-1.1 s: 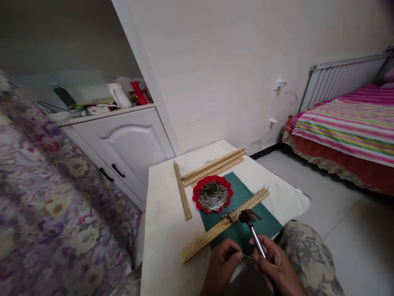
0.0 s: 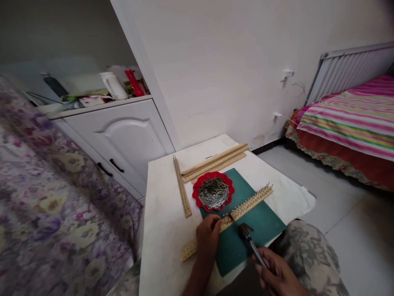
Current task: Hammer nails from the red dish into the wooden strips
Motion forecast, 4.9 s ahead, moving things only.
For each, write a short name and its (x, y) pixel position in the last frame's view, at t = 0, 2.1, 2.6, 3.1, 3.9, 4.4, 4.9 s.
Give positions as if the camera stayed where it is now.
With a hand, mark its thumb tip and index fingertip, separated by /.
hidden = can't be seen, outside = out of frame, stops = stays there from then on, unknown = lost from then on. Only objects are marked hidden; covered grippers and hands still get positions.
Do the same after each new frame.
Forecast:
claw hammer with metal handle: (252, 246) hidden hidden (243, 252) (244, 253) (254, 247) (258, 243)
steel nail: hidden hidden hidden hidden (217, 228) (250, 268) (257, 273)
left hand: (220, 221)/(221, 222) (209, 205)/(213, 206) (214, 203)/(215, 208) (209, 216)/(216, 213) (221, 231)/(220, 229) (248, 261)/(244, 261) (260, 275)/(255, 273)

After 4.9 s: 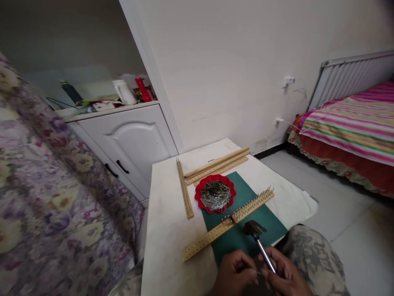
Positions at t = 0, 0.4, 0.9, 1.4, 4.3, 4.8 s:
claw hammer with metal handle: (259, 244) (256, 245) (254, 250) (245, 241) hidden hidden
steel nail: (258, 273) (239, 248) (223, 226) (224, 225) hidden hidden
left hand: (261, 275)/(256, 274) (241, 257)/(246, 261) (223, 227)/(225, 230) (224, 228)/(226, 230) (220, 202)/(220, 202) (218, 199)/(220, 201)
right hand: (260, 269)/(261, 265) (258, 263)/(259, 266) (255, 266)/(257, 271) (249, 259)/(250, 263) unknown

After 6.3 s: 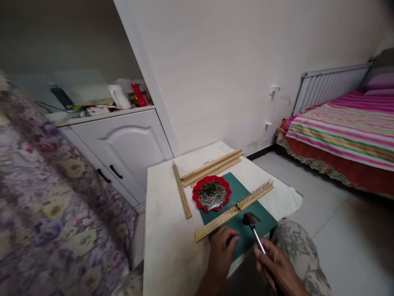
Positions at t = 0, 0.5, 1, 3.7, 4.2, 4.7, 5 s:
steel nail: (235, 226) (226, 208) (227, 208) hidden hidden hidden hidden
left hand: (236, 236)/(240, 239) (226, 210)/(227, 210) (227, 209)/(228, 211) (223, 211)/(225, 214) (246, 249)/(249, 253) (249, 246)/(248, 249) (244, 239)/(244, 243)

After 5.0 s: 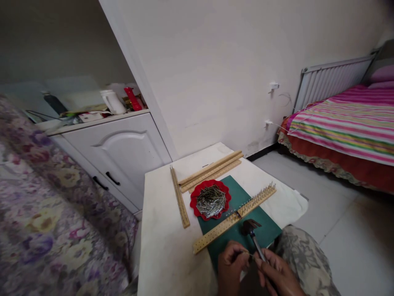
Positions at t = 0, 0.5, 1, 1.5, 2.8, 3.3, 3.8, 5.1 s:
claw hammer with metal handle: (255, 242) (254, 246) (254, 246) (239, 230) hidden hidden (249, 251) (254, 240)
steel nail: (251, 257) (227, 220) (228, 219) (227, 222) hidden hidden hidden hidden
steel nail: hidden hidden hidden hidden hidden hidden (201, 209) (251, 256)
left hand: (245, 253)/(245, 257) (226, 222)/(230, 226) (227, 223)/(231, 226) (226, 225)/(230, 228) (205, 214)/(209, 215) (199, 211)/(200, 212) (200, 218)/(202, 219) (250, 257)/(249, 260)
right hand: (255, 255)/(257, 265) (254, 259)/(254, 267) (253, 260)/(255, 268) (237, 242)/(239, 247) unknown

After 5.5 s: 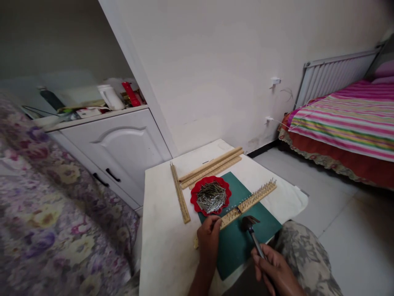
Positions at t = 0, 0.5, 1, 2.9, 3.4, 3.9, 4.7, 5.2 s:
claw hammer with metal handle: (254, 238) (254, 239) (246, 232) hidden hidden hidden (256, 249) (265, 264)
steel nail: hidden hidden hidden hidden hidden hidden (251, 273) (252, 288)
left hand: (219, 220)/(221, 222) (222, 216)/(225, 217) (223, 217)/(226, 217) (204, 201)/(207, 203) (205, 203)/(207, 207) (209, 206)/(209, 209) (247, 272)/(249, 276) (256, 291)/(254, 291)
right hand: (252, 252)/(253, 258) (252, 253)/(253, 259) (245, 247)/(245, 250) unknown

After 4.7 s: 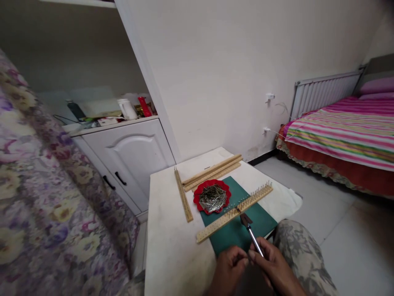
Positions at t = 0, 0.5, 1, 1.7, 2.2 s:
claw hammer with metal handle: (252, 237) (260, 249) (255, 254) (253, 249) (251, 240)
steel nail: (248, 258) (249, 271) (224, 232) (225, 214) (227, 214)
left hand: (245, 259)/(247, 263) (252, 273)/(250, 275) (226, 233)/(228, 239) (226, 215)/(227, 218) (227, 216)/(228, 220)
right hand: (249, 252)/(253, 256) (256, 267)/(257, 266) (252, 267)/(254, 273) (254, 265)/(254, 272) (254, 252)/(252, 262)

